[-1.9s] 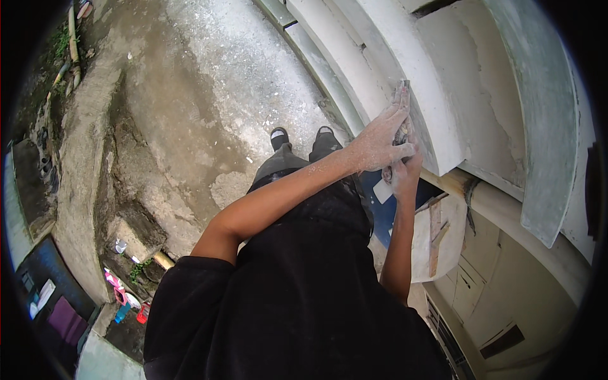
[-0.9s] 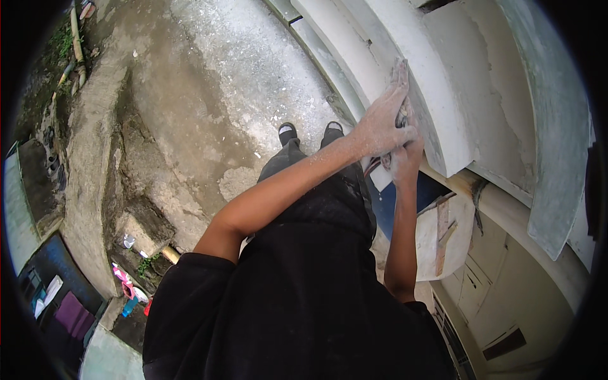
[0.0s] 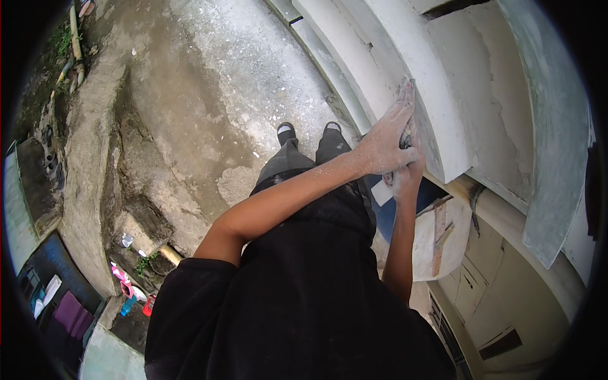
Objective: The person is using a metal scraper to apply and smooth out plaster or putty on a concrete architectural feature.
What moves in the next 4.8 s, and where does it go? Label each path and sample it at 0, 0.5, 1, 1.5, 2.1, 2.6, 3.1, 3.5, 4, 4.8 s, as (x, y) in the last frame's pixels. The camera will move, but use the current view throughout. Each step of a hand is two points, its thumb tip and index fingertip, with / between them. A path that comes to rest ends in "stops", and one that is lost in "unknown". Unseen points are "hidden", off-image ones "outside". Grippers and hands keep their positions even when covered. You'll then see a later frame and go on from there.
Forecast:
metal scraper: (408, 129) (400, 112) (407, 139) (407, 128) (410, 123) (404, 119) (412, 131) (408, 123) (406, 119) (397, 110)
piece of sandpaper: (383, 190) (386, 178) (388, 200) (382, 200) (387, 199) (385, 192) (391, 204) (382, 196) (382, 191) (379, 183)
left hand: (413, 153)/(407, 86) (406, 135)/(400, 68) (406, 160)/(408, 95) (408, 154)/(407, 89) (422, 140)/(401, 82) (420, 132)/(396, 81) (423, 151)/(403, 95) (421, 140)/(400, 85) (422, 138)/(398, 84) (416, 121)/(389, 73)
right hand: (396, 145)/(410, 114) (393, 142)/(400, 113) (396, 161)/(404, 132) (391, 157)/(404, 130) (396, 159)/(399, 137) (395, 148)/(399, 129) (406, 158)/(410, 140) (395, 150)/(397, 141) (394, 150)/(396, 135) (389, 140)/(389, 128)

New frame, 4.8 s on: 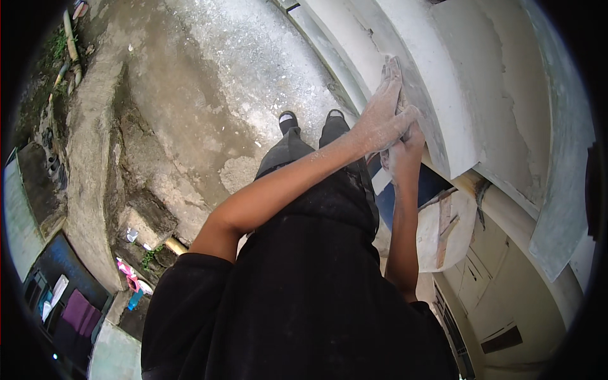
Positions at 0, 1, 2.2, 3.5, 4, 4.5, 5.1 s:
metal scraper: (401, 103) (412, 113) (405, 121) (410, 142) (399, 95) (404, 119) (403, 107)
piece of sandpaper: (381, 179) (389, 185) (389, 183) (391, 195) (387, 163) (382, 188) (382, 177)
left hand: (422, 115)/(393, 63) (430, 127)/(404, 67) (424, 134)/(401, 83) (423, 173)/(415, 107) (422, 129)/(406, 90) (417, 146)/(406, 81) (422, 132)/(403, 67)
right hand: (392, 135)/(393, 121) (404, 135)/(406, 115) (392, 144)/(398, 123) (401, 156)/(413, 133) (392, 122)/(397, 100) (387, 142)/(401, 113) (385, 124)/(396, 101)

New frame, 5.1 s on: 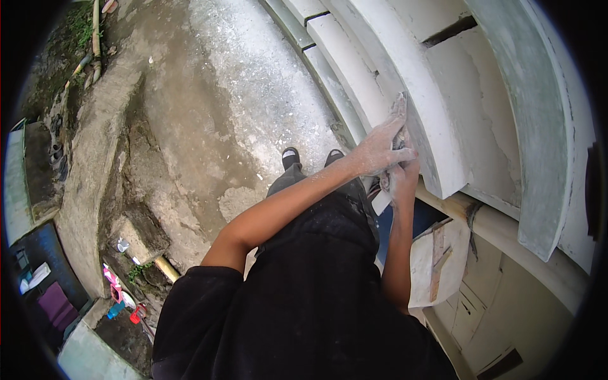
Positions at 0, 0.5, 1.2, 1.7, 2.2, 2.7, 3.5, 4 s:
metal scraper: (400, 136) (400, 125) (388, 104) (392, 103) (386, 92) (387, 91) (379, 86) (383, 92)
piece of sandpaper: (381, 199) (384, 191) (374, 171) (377, 171) (362, 162) (371, 157) (363, 153) (365, 160)
left hand: (416, 155)/(400, 101) (419, 140)/(400, 88) (403, 117)/(385, 74) (407, 121)/(393, 72) (397, 112)/(387, 61) (396, 106)/(381, 53) (384, 104)/(377, 50) (389, 109)/(379, 56)
right hand: (385, 152)/(394, 132) (388, 138)/(394, 121) (377, 119)/(381, 107) (380, 119)/(388, 99) (371, 116)/(374, 102) (379, 104)/(387, 81) (370, 111)/(378, 87) (370, 120)/(376, 98)

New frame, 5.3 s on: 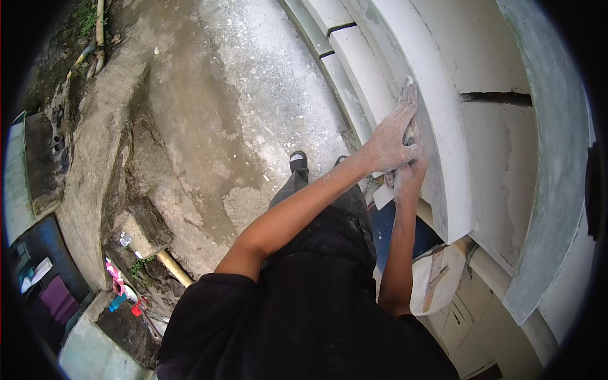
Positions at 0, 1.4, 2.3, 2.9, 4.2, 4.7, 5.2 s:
metal scraper: (410, 126) (407, 114) (381, 133) (410, 140) (417, 153) (407, 130) (384, 68)
piece of sandpaper: (384, 195) (396, 189) (390, 215) (398, 212) (397, 227) (390, 210) (384, 151)
left hand: (415, 146)/(406, 81) (360, 100)/(362, 86) (396, 115)/(399, 127) (436, 148)/(404, 96) (439, 175)/(419, 111) (422, 148)/(401, 88) (413, 78)/(380, 33)
right hand: (396, 148)/(405, 122) (393, 148)/(404, 124) (376, 167)/(386, 153) (398, 169)/(409, 148) (405, 182)/(416, 162) (394, 161)/(404, 142) (378, 102)/(383, 86)

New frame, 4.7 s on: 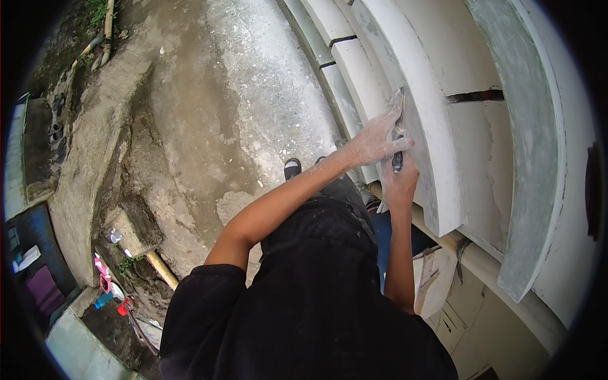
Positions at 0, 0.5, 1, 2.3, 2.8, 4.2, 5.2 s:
metal scraper: (399, 131) (380, 77) (396, 90) (472, 153) (469, 154) (467, 156) (473, 154)
piece of sandpaper: (383, 204) (377, 151) (360, 154) (415, 154) (413, 160) (406, 130) (405, 125)
left hand: (412, 145)/(395, 95) (405, 84)/(378, 46) (367, 164)/(369, 151) (413, 140)/(400, 136) (408, 128)/(400, 141) (421, 139)/(400, 126) (425, 138)/(402, 120)
right hand: (387, 158)/(396, 142) (374, 106)/(378, 93) (379, 115)/(402, 99) (456, 186)/(464, 161) (455, 187)/(462, 162) (454, 188)/(459, 168) (460, 185)/(466, 168)

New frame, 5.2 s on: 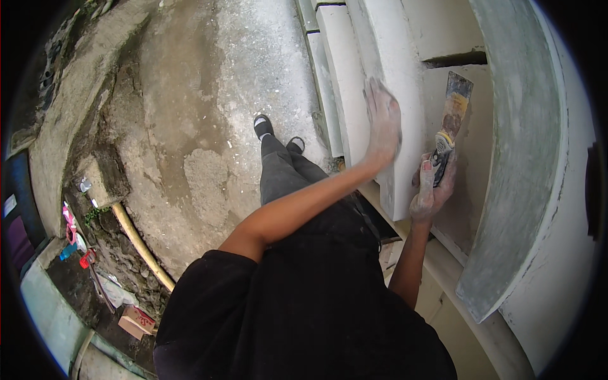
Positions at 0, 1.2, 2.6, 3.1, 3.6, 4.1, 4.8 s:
metal scraper: (448, 130) (427, 113) (430, 117) (432, 122) (433, 117) (436, 115) (448, 120)
piece of sandpaper: (374, 87) outside hidden (374, 14) outside outside (369, 25)
left hand: (394, 104)/(373, 83) (369, 1)/outside unknown
right hand: (428, 162)/(439, 145) (411, 147)/(424, 128) (415, 149)/(425, 128) (415, 149)/(425, 129) (417, 150)/(428, 128) (417, 149)/(429, 133) (425, 148)/(431, 134)

